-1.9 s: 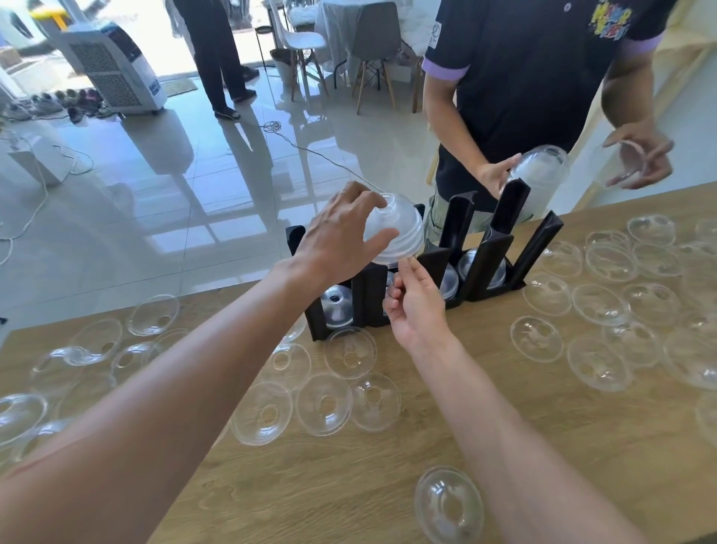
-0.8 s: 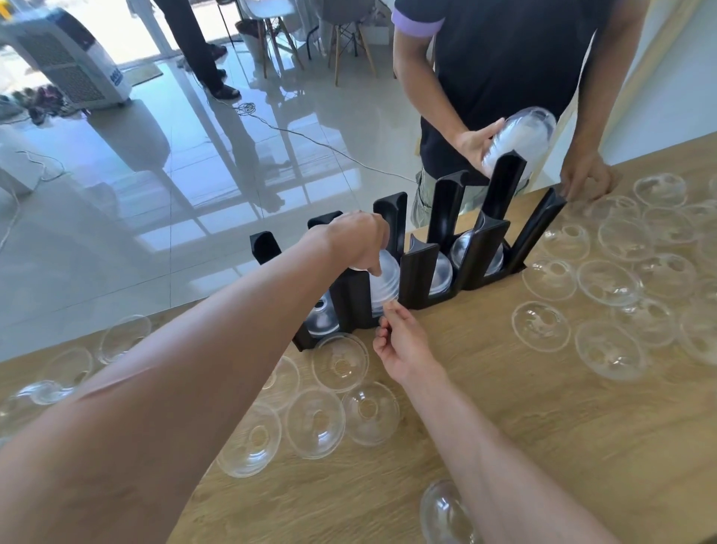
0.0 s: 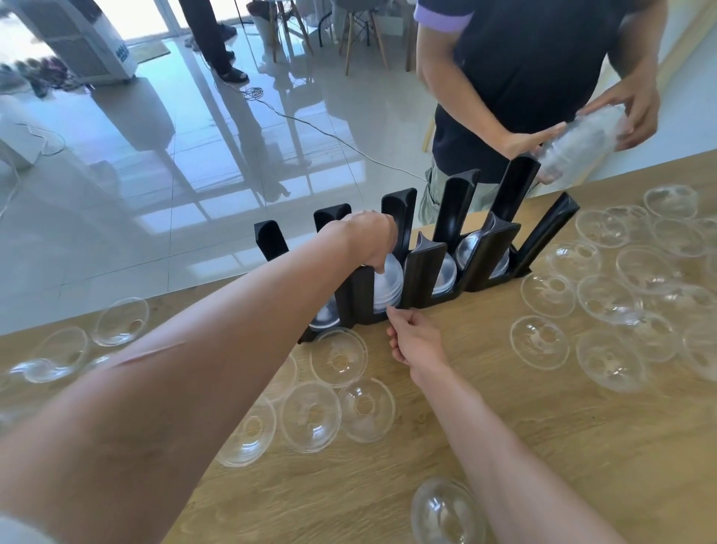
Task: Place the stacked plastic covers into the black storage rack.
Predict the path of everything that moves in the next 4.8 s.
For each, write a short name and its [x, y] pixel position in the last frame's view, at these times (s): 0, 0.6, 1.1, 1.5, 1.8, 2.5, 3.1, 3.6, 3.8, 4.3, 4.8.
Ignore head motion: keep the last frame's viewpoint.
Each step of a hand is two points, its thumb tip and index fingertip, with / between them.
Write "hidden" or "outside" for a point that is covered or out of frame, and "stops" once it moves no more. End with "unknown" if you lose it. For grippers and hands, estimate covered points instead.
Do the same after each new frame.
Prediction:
left hand: [382, 268]/[383, 246] [319, 267]/[326, 256] [31, 516]/[31, 505] outside outside outside outside outside outside outside outside
right hand: [390, 307]/[389, 314] [363, 327]/[354, 328] [198, 477]/[194, 481] outside outside outside outside outside outside outside outside

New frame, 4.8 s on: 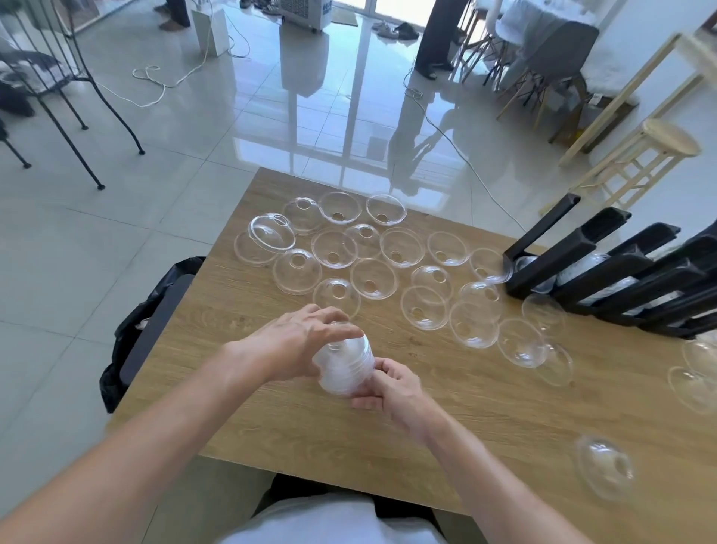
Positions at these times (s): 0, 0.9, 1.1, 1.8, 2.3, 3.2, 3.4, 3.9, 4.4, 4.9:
stack of clear dome lids: [344, 361] [440, 307] [493, 292] [634, 229] [617, 226] [573, 258] [565, 264] [553, 269] stops
left hand: [319, 370]/[366, 327] [431, 314]/[457, 264] [492, 295]/[523, 252] [664, 220]/[713, 191] [644, 209]/[689, 195] [592, 239]/[619, 235] [583, 244]/[607, 242] [568, 252]/[590, 247] [569, 253]/[585, 253] [616, 227]/[618, 236]
right hand: [364, 381]/[357, 369] [461, 334]/[457, 328] [512, 321]/[512, 316] [640, 260]/[639, 259] [616, 250]/[619, 249] [571, 274]/[572, 274] [562, 279]/[561, 278] [553, 282]/[552, 282] [565, 289]/[560, 290] [588, 308]/[579, 307]

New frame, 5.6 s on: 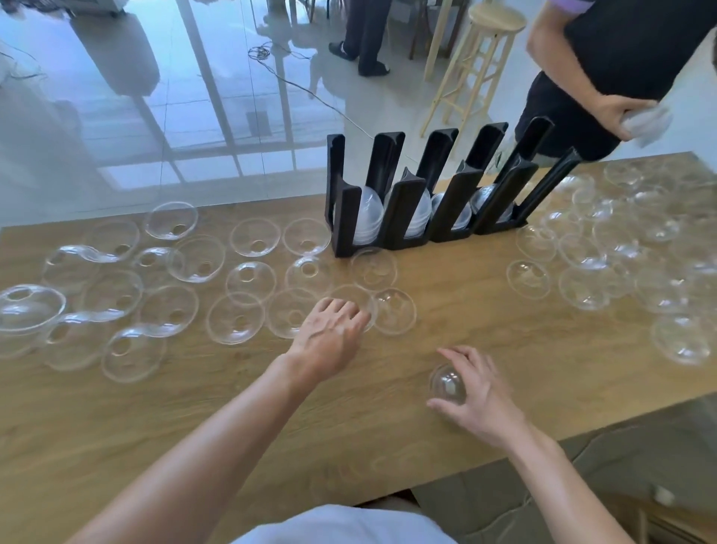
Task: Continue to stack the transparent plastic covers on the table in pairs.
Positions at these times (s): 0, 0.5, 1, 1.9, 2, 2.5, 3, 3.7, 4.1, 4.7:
short stack of clear dome lids: [449, 384] [419, 373] [402, 371] stops
clear dome lid: [353, 306] [355, 344] [335, 374] stops
clear dome lid: [292, 313] [292, 313] [292, 313] [339, 326] [335, 339] [329, 372] hidden hidden hidden hidden
clear dome lid: [392, 311] [392, 311] [392, 311] [397, 314] [400, 316] [402, 352] [402, 374] hidden hidden hidden
clear dome lid: [309, 277] [309, 277] [309, 277] [309, 277] [309, 277] [309, 277] [309, 277] [309, 277] [319, 293] [323, 296]
clear dome lid: [373, 268] [373, 268] [373, 268] [373, 268] [373, 268] [373, 268] [373, 268] [373, 268] [371, 285] [379, 293]
left hand: [354, 334]/[363, 320] [339, 351]/[338, 330] [311, 387]/[310, 374] [316, 339]/[317, 322] [311, 351]/[316, 336] [314, 362]/[303, 342] [347, 403]/[337, 344] [327, 294]/[314, 258] [329, 312]/[321, 271] [331, 319]/[325, 273]
right hand: [427, 401]/[439, 348] [403, 390]/[416, 341] [383, 391]/[394, 342] [386, 331]/[410, 293] [390, 335]/[414, 295] [394, 377]/[411, 328] [393, 400]/[403, 352] [369, 303]/[365, 278] [389, 278]/[385, 265] [364, 311]/[371, 273]

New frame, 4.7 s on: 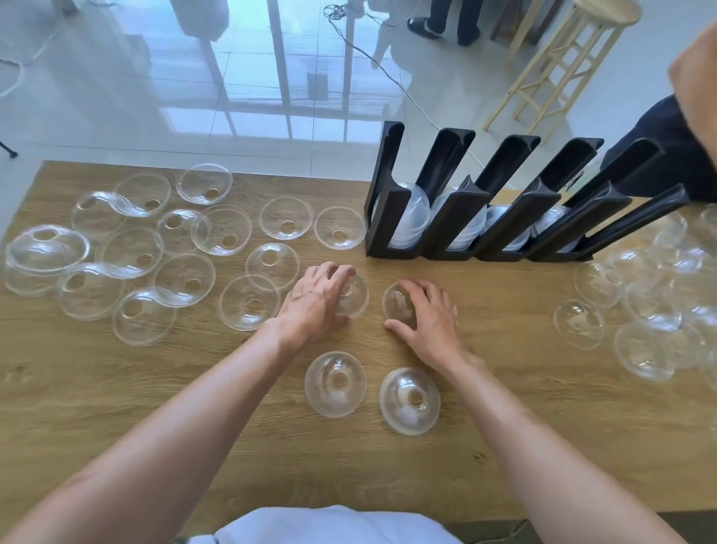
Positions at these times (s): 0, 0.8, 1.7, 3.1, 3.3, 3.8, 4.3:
short stack of clear dome lids: [409, 400] [408, 401] [326, 353] [328, 354] [328, 354] [328, 354] [325, 346]
clear dome lid: [335, 384] [338, 384] [259, 379] [253, 381] [253, 381] [253, 381] [260, 386]
clear dome lid: [344, 294] [339, 380] hidden hidden hidden hidden hidden
clear dome lid: [404, 304] [408, 398] hidden hidden hidden hidden hidden
clear dome lid: [249, 303] [249, 303] [249, 303] [228, 320] [235, 321] [238, 319] [254, 386]
clear dome lid: [272, 266] [272, 266] [272, 266] [290, 284] [294, 281] [323, 340] [324, 344]
left hand: [347, 322]/[350, 272] [345, 415]/[346, 354] [271, 407]/[254, 350] [209, 346]/[226, 293] [224, 324]/[258, 293] [239, 349]/[236, 277] [260, 416]/[261, 353]
right hand: [384, 322]/[400, 281] [389, 430]/[405, 371] [310, 380]/[316, 316] [286, 309]/[281, 262] [288, 305]/[289, 255] [320, 372]/[318, 315] [316, 375]/[314, 321]

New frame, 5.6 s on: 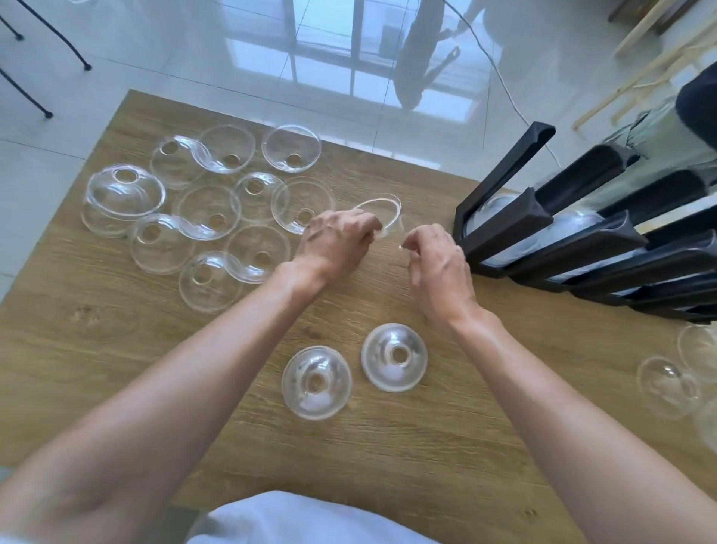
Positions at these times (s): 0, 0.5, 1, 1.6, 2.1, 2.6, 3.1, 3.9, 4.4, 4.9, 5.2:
short stack of clear dome lids: [394, 357] [394, 357] [394, 357] [394, 357] [383, 343] [372, 332] stops
clear dome lid: [316, 382] [316, 382] [316, 382] [316, 382] [321, 388] [305, 360] stops
clear dome lid: [375, 216] [337, 286] [338, 298] [323, 327] [319, 394] hidden hidden hidden hidden hidden hidden
clear dome lid: [420, 241] [401, 288] [403, 290] [394, 341] [382, 344] hidden hidden hidden hidden hidden hidden
clear dome lid: [258, 252] [258, 252] [258, 252] [258, 252] [258, 252] [258, 252] [258, 253] [303, 287] [306, 283] [295, 294] [305, 362]
clear dome lid: [303, 205] [303, 205] [303, 205] [303, 205] [303, 205] [303, 205] [306, 205] [370, 260] [369, 254] [369, 314] [371, 333]
left hand: [370, 229]/[379, 223] [319, 293]/[312, 261] [345, 327]/[353, 269] [334, 361]/[317, 294] [327, 428]/[319, 366] [284, 337]/[274, 311] [256, 286]/[265, 279] [281, 288]/[257, 258] [321, 304]/[313, 250] [309, 322]/[284, 257] [316, 391]/[299, 331]
right hand: [418, 252]/[408, 244] [432, 292]/[433, 274] [386, 310]/[405, 261] [384, 373]/[400, 307] [369, 372]/[383, 313] [352, 311]/[364, 277] [311, 241]/[302, 227] [386, 252]/[398, 234] [359, 284]/[371, 222] [369, 349]/[374, 277] [366, 366]/[367, 299]

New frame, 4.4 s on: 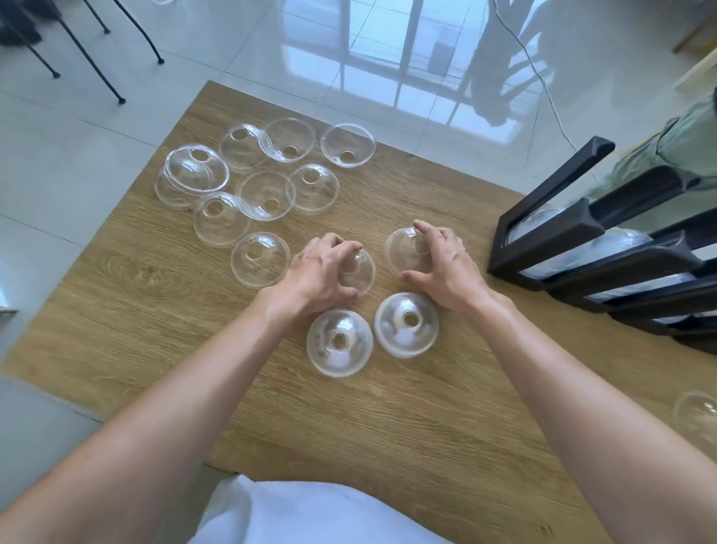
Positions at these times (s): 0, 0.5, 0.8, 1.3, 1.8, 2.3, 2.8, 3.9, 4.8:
short stack of clear dome lids: [406, 325] [406, 325] [407, 325] [379, 314] [358, 312] [358, 312] [358, 312] [357, 315] [355, 318]
clear dome lid: [339, 342] [339, 342] [341, 342] [303, 329] [287, 331] [287, 331] [287, 331] [289, 330] [294, 337]
clear dome lid: [348, 271] [341, 277] [343, 343] hidden hidden hidden hidden hidden hidden
clear dome lid: [411, 251] [409, 306] [407, 326] hidden hidden hidden hidden hidden hidden
clear dome lid: [260, 260] [260, 260] [260, 260] [260, 260] [260, 260] [260, 260] [260, 269] [287, 329] hidden
clear dome lid: [314, 187] [314, 187] [314, 187] [314, 187] [314, 187] [314, 187] [335, 208] [353, 315] hidden
left hand: [361, 292]/[359, 241] [353, 304]/[336, 240] [352, 369]/[343, 311] [314, 357]/[299, 303] [250, 295]/[250, 269] [262, 283]/[250, 251] [266, 296]/[247, 271] [289, 364]/[280, 333] [297, 367]/[283, 336]
right hand: [399, 278]/[417, 220] [405, 339]/[418, 270] [398, 356]/[407, 291] [371, 344]/[376, 279] [333, 293]/[349, 260] [308, 211]/[315, 174] [321, 230]/[340, 212] [347, 347]/[358, 313] [347, 343]/[359, 313]

